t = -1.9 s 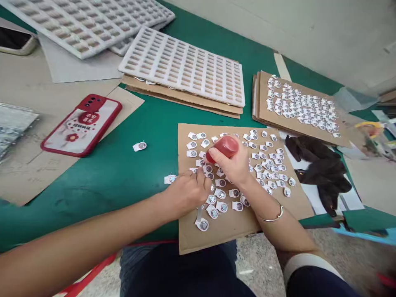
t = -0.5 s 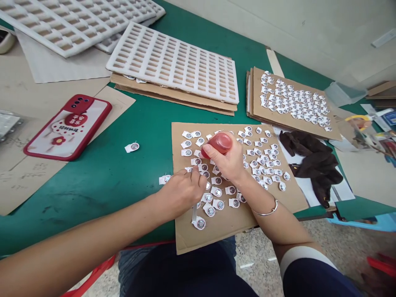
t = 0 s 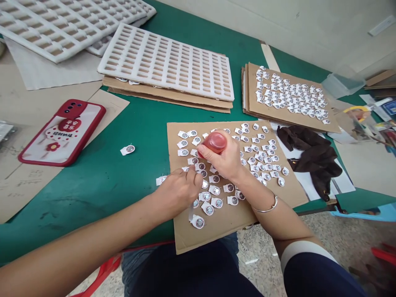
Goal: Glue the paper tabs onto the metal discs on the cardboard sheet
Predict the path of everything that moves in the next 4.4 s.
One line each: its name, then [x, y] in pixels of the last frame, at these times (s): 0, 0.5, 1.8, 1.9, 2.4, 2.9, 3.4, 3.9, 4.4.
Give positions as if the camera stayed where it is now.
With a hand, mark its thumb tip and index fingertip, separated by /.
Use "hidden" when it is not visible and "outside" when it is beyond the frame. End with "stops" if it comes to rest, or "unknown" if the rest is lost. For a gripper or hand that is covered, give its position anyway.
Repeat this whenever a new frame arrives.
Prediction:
red glue squeeze bottle: [214, 144] [219, 142] [223, 166] [223, 166] [223, 168] stops
metal tweezers: [192, 204] hidden [175, 173] stops
right hand: [197, 147]/[208, 139] [201, 146]/[212, 136] [212, 168]/[221, 156] [212, 168]/[221, 156] [213, 170]/[221, 159] stops

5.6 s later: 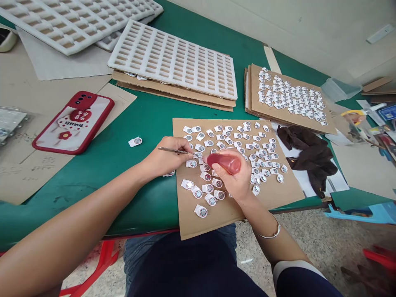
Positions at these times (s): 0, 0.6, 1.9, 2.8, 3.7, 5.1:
red glue squeeze bottle: [224, 163] [223, 163] [269, 144] [286, 105] [283, 105] [222, 139]
metal tweezers: [177, 152] [177, 151] [145, 121] [146, 122] [154, 127] [178, 155]
left hand: [194, 156]/[192, 157] [194, 156]/[192, 157] [174, 124]/[169, 124] [173, 125]/[168, 124] [182, 132]/[175, 130] [191, 155]/[194, 157]
right hand: [214, 164]/[222, 154] [213, 165]/[221, 155] [283, 139]/[269, 134] [307, 94]/[280, 99] [301, 88]/[274, 101] [210, 142]/[217, 135]

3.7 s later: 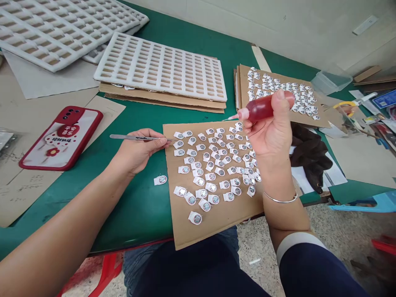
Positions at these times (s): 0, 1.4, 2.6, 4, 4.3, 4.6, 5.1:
red glue squeeze bottle: [265, 107] [209, 145] [209, 145] [377, 103] [381, 170] [357, 186] [346, 178]
metal tweezers: [140, 139] [169, 163] [168, 163] hidden hidden [312, 148] [334, 140]
dark brown cloth: [309, 154] [309, 154] [309, 154] [309, 154] [309, 154] [309, 154] [343, 145]
left hand: [170, 140]/[163, 139] [181, 162]/[185, 164] [182, 162]/[186, 163] unknown
right hand: [279, 91]/[256, 104] [197, 148]/[204, 140] [196, 147]/[205, 141] outside/[359, 96] outside/[380, 165] [381, 190]/[357, 186] [362, 181]/[343, 178]

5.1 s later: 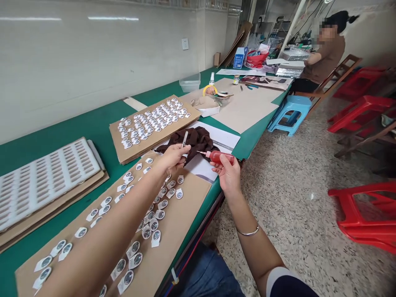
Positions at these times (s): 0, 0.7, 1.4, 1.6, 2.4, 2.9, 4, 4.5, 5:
red glue squeeze bottle: [219, 157] [211, 161] [208, 165] [206, 166] [212, 163] [212, 170] [10, 208] [120, 167] [119, 172]
metal tweezers: [184, 143] [193, 148] [192, 146] [183, 141] [185, 146] hidden outside outside outside
dark brown cloth: [193, 140] [184, 143] [183, 143] [185, 145] [187, 145] [177, 165] stops
cardboard sheet with metal discs and paper tabs: [130, 219] [130, 219] [130, 219] [130, 219] [130, 219] [130, 219] [130, 219] [120, 260] [123, 259]
left hand: [193, 146]/[184, 151] [188, 158]/[187, 160] [189, 154]/[190, 155] [190, 148]/[188, 154] [194, 148]/[190, 154] [93, 177]/[100, 181] outside outside/[15, 268] [2, 275]/[18, 267]
right hand: [221, 155]/[224, 155] [209, 162]/[217, 158] [203, 168]/[215, 161] [200, 170]/[213, 164] [218, 161]/[219, 161] [227, 165]/[206, 165] outside/[14, 206] [101, 159]/[117, 169] [100, 172]/[116, 173]

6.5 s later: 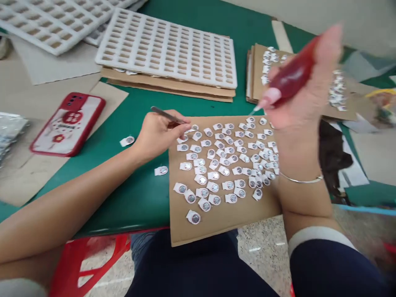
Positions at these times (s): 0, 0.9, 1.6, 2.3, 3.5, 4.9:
red glue squeeze bottle: [295, 73] [251, 92] [221, 113] [207, 125] stops
metal tweezers: [170, 117] [181, 148] hidden hidden hidden hidden
left hand: [193, 127]/[192, 127] [191, 150]/[195, 150] [193, 160]/[196, 164] [198, 169]/[195, 172] [197, 168]/[195, 174] [196, 168]/[195, 171]
right hand: [329, 32]/[290, 64] [245, 70]/[245, 100] [203, 114]/[213, 115] [191, 132]/[202, 130] [191, 131]/[203, 129] [193, 130]/[206, 127]

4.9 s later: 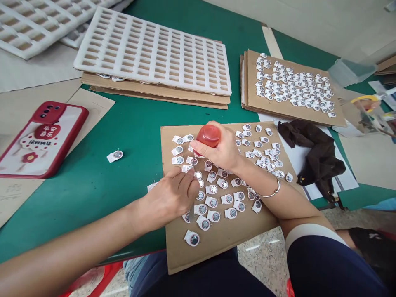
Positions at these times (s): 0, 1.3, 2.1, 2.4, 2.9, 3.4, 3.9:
metal tweezers: hidden hidden [177, 177] [173, 174] [168, 164] stops
right hand: [189, 146]/[203, 140] [188, 150]/[202, 143] [189, 151]/[199, 142] [192, 148]/[206, 143] [191, 150]/[205, 145] [189, 153]/[201, 144] [188, 154]/[200, 145]

